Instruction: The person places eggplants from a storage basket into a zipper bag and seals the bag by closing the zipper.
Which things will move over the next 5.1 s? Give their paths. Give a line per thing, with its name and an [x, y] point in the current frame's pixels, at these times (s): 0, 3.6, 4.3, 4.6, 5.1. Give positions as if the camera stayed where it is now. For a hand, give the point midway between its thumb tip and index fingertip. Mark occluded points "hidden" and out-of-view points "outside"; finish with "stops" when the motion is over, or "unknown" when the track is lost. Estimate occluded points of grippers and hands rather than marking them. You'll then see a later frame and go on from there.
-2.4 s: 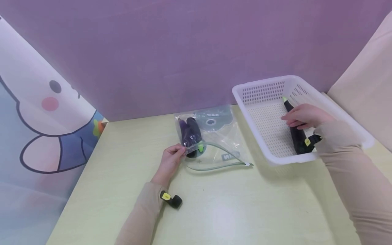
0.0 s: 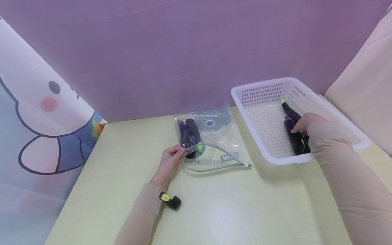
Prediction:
large dark purple eggplant: [295, 137] [291, 137] [292, 137] [292, 135] [291, 130]

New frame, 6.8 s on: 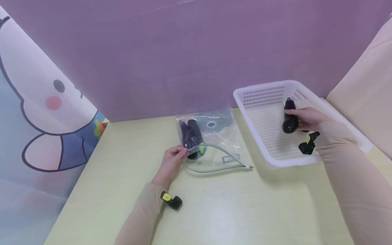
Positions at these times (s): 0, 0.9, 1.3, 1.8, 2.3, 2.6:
large dark purple eggplant: [290, 116] [292, 110] [292, 109] [292, 109] [292, 107] [288, 107]
right hand: [284, 113] [287, 106] [287, 105] [287, 104] [287, 102] [283, 102]

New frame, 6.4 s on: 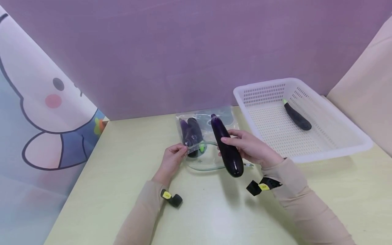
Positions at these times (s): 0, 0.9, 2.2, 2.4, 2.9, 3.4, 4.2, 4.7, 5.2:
large dark purple eggplant: hidden [225, 155] [220, 173] [219, 175] [217, 175] [218, 175] [214, 166] [211, 161] [211, 156]

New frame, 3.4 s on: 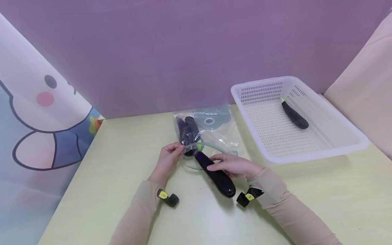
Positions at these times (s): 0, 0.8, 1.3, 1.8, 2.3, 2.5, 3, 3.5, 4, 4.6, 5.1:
large dark purple eggplant: [215, 174] [211, 165] [208, 160] [208, 155] [207, 151] [207, 150] [208, 151] [208, 148] [207, 144] [205, 138] [203, 137]
right hand: [206, 166] [206, 157] [205, 152] [204, 148] [204, 146] [203, 145] [204, 145] [203, 145] [200, 142] [203, 134] [202, 132]

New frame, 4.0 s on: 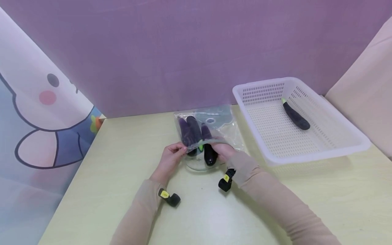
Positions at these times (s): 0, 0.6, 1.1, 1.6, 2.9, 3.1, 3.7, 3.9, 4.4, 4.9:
large dark purple eggplant: [208, 144] [207, 138] [204, 137] [204, 136] stops
right hand: [202, 141] [204, 134] [204, 132] [203, 131] [203, 128] [203, 127] [202, 126] [202, 128] [203, 130] [203, 132]

